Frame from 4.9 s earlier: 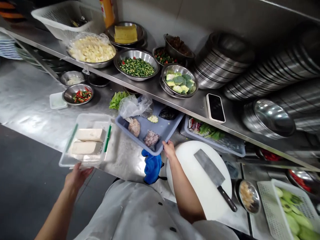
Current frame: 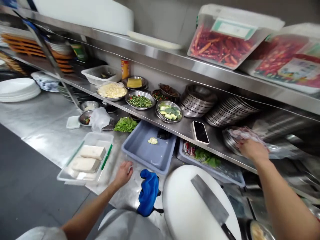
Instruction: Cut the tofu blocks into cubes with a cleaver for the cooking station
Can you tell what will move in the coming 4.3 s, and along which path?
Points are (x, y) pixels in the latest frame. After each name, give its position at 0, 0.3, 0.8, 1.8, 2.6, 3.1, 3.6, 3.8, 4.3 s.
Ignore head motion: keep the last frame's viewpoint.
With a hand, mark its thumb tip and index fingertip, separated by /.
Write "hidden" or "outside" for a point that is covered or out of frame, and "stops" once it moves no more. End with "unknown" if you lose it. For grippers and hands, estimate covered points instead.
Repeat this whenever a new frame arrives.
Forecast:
plastic bag of sliced red meat: (246, 136) (248, 138) (250, 141) stops
steel dish of chopped green chilies: (140, 101) (140, 101) (140, 101) (143, 89) (166, 90) stops
steel bowl of brown meat: (170, 91) (170, 91) (170, 91) (170, 79) (170, 85) stops
steel bowl of broccoli: (169, 111) (169, 111) (169, 111) (169, 111) (169, 111) (147, 105) (141, 96) stops
phone in white case: (201, 132) (201, 132) (201, 132) (201, 132) (201, 132) (201, 132) (201, 132) (198, 128) (170, 114)
left hand: (131, 168)/(134, 167) (124, 187)/(126, 188) (134, 106)/(134, 110) (134, 90)/(133, 86) (152, 100)/(151, 102) (112, 103)/(111, 101) (107, 109)/(109, 107) (115, 129)/(115, 128) (139, 160)/(138, 161)
right hand: (234, 138)/(238, 145) (236, 146)/(234, 150) (162, 152)/(165, 159) (176, 87)/(179, 83) (184, 107)/(184, 110) (152, 111)/(159, 109) (158, 120)/(161, 116) (189, 129)/(200, 128) (164, 119)/(174, 115)

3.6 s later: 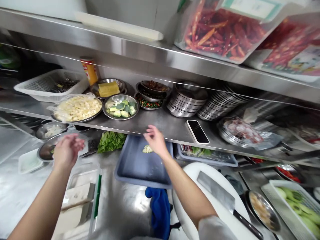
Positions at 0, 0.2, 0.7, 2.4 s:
blue-grey plastic tray: (145, 161) (145, 161) (145, 161) (144, 172)
phone in white case: (198, 131) (195, 129) (162, 120) (159, 121)
left hand: (76, 139)/(78, 136) (97, 164)/(97, 161) (141, 187)/(140, 188) (129, 194)/(129, 193)
right hand: (153, 134)/(155, 128) (187, 134)/(197, 129) (157, 129)/(167, 121) (102, 138)/(102, 130)

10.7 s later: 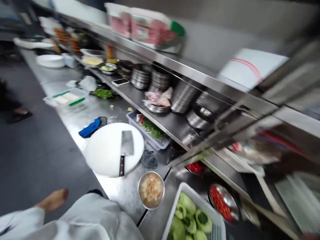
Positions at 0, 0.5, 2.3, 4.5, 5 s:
blue cloth: (91, 127) (91, 130) (126, 120) hidden (136, 120)
grey tray of leafy greens and packets: (149, 129) (149, 129) (149, 129) (103, 102) hidden

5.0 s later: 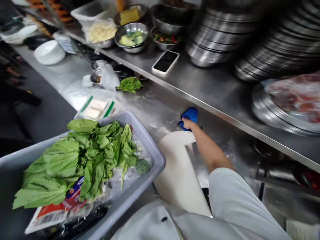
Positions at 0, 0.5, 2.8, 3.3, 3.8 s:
blue cloth: (189, 117) (147, 129) hidden (145, 161) (139, 90)
right hand: (178, 122)/(180, 119) (142, 146)/(143, 136) unknown

